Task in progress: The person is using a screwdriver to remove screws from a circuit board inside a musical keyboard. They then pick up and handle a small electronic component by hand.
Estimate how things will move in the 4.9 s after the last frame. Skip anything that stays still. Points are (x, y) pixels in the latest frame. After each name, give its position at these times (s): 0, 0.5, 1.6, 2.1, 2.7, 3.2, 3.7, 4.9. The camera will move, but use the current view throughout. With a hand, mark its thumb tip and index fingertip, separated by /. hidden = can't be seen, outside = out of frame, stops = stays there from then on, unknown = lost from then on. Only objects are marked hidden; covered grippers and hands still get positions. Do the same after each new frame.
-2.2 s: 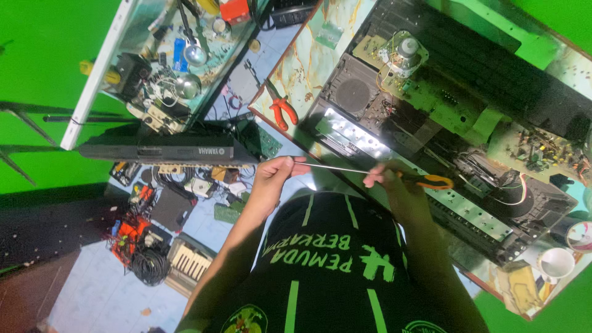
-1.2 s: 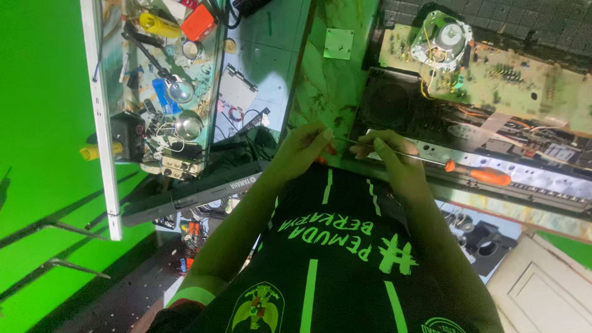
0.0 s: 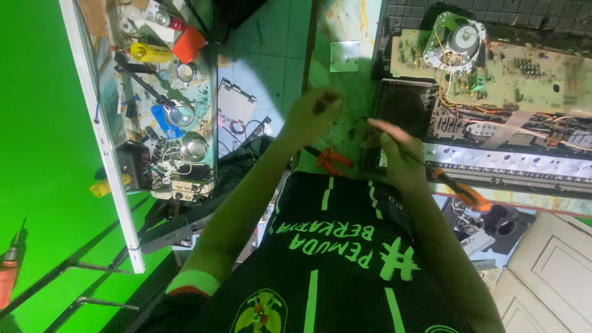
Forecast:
long screwdriver with orange and black handle: (427, 167) (420, 137) (426, 129) (438, 155) (435, 189) (446, 206) (449, 215) (584, 309)
left hand: (340, 103)/(340, 95) (344, 31)/(338, 17) (351, 18)/(346, 15) (355, 44)/(354, 41) (335, 94)/(338, 91) (339, 110)/(346, 115) (353, 126)/(360, 115) (479, 201)/(487, 191)
right hand: (381, 133)/(372, 121) (388, 97)/(381, 82) (395, 92)/(387, 77) (401, 115)/(397, 104) (394, 150)/(392, 140) (395, 163)/(397, 152) (398, 171)/(400, 159) (533, 250)/(535, 248)

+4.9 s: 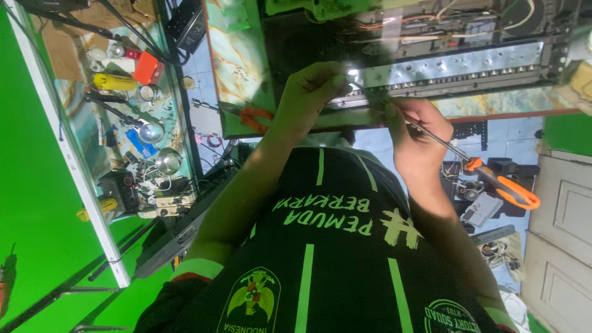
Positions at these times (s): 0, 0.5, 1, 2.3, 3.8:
long screwdriver with orange and black handle: (453, 150) (495, 141) (469, 132) (403, 145) (391, 153)
left hand: (338, 82)/(342, 70) (363, 110)/(371, 99) (349, 114)/(354, 96) (317, 130)/(317, 108) (309, 110)/(326, 100)
right hand: (392, 108)/(390, 104) (420, 117)/(412, 112) (401, 117)/(394, 110) (363, 116)/(361, 111) (353, 122)/(353, 118)

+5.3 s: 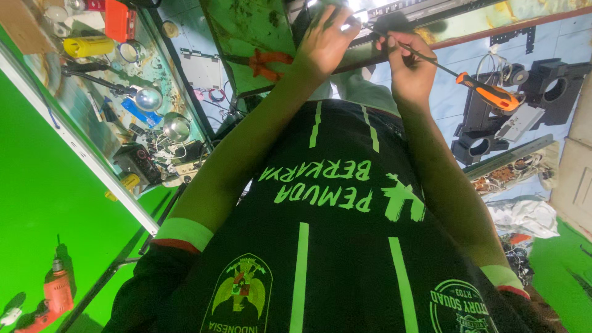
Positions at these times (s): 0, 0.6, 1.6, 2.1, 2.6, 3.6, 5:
long screwdriver with orange and black handle: (447, 70) (443, 65) (445, 55) (441, 48) (455, 38) outside (508, 102)
left hand: (338, 38)/(356, 23) (337, 39)/(357, 24) (339, 41)/(360, 23) (347, 45)/(360, 21) (358, 30)/(358, 24) (363, 27)/(364, 15) (380, 70)/(380, 64)
right hand: (389, 43)/(387, 36) (387, 39)/(386, 35) (387, 35)/(385, 31) (386, 32)/(385, 30) (390, 26)/(385, 32) (410, 11)/(401, 16) (456, 66)/(440, 46)

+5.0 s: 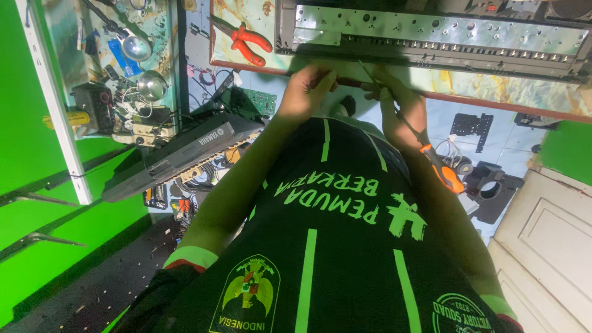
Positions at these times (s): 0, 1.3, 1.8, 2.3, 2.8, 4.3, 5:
long screwdriver with orange and black handle: (416, 135) (324, 78) (289, 75) (292, 71) (252, 18) outside outside
left hand: (333, 78)/(335, 75) (235, 18)/(240, 16) (203, 19)/(206, 13) outside outside outside outside
right hand: (386, 90)/(378, 69) (296, 36)/(293, 19) (262, 34)/(260, 18) (260, 18)/(256, 2) outside outside outside

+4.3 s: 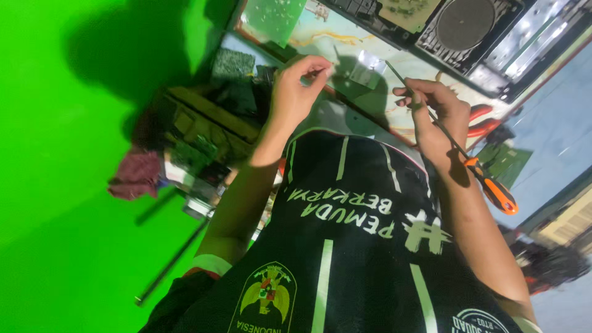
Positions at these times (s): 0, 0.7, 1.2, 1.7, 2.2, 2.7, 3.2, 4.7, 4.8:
long screwdriver with orange and black handle: (458, 148) (390, 138) (388, 140) (394, 151) (399, 163) (395, 165) (394, 168) (413, 175) (422, 181)
left hand: (326, 72)/(325, 65) (326, 54)/(329, 50) (326, 57)/(333, 48) (341, 66)/(345, 55) (346, 74)/(353, 70) (341, 70)/(347, 69) (351, 76)/(366, 74) (353, 112)/(362, 106) (363, 118)/(372, 111)
right hand: (413, 93)/(408, 82) (370, 82)/(368, 70) (370, 85)/(370, 72) (381, 92)/(382, 79) (392, 104)/(393, 91) (388, 109)/(389, 95) (390, 112)/(392, 97) (375, 118)/(375, 121) (387, 125)/(383, 125)

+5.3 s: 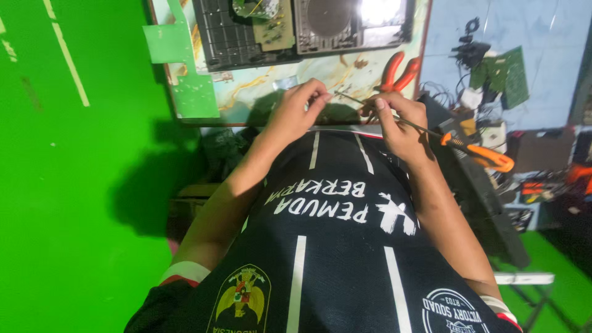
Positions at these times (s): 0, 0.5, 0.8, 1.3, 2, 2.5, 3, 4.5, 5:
long screwdriver with orange and black handle: (430, 132) (502, 57) (503, 27) outside outside outside outside outside outside
left hand: (329, 97)/(325, 93) (373, 58)/(371, 41) (361, 70)/(359, 51) (374, 68)/(363, 50) (423, 19)/(395, 26) (427, 18)/(387, 17) (413, 32)/(384, 18) (417, 29)/(386, 21) (417, 26)/(385, 20)
right hand: (379, 100)/(369, 103) (440, 37)/(426, 29) (433, 13)/(420, 8) outside outside outside outside outside outside

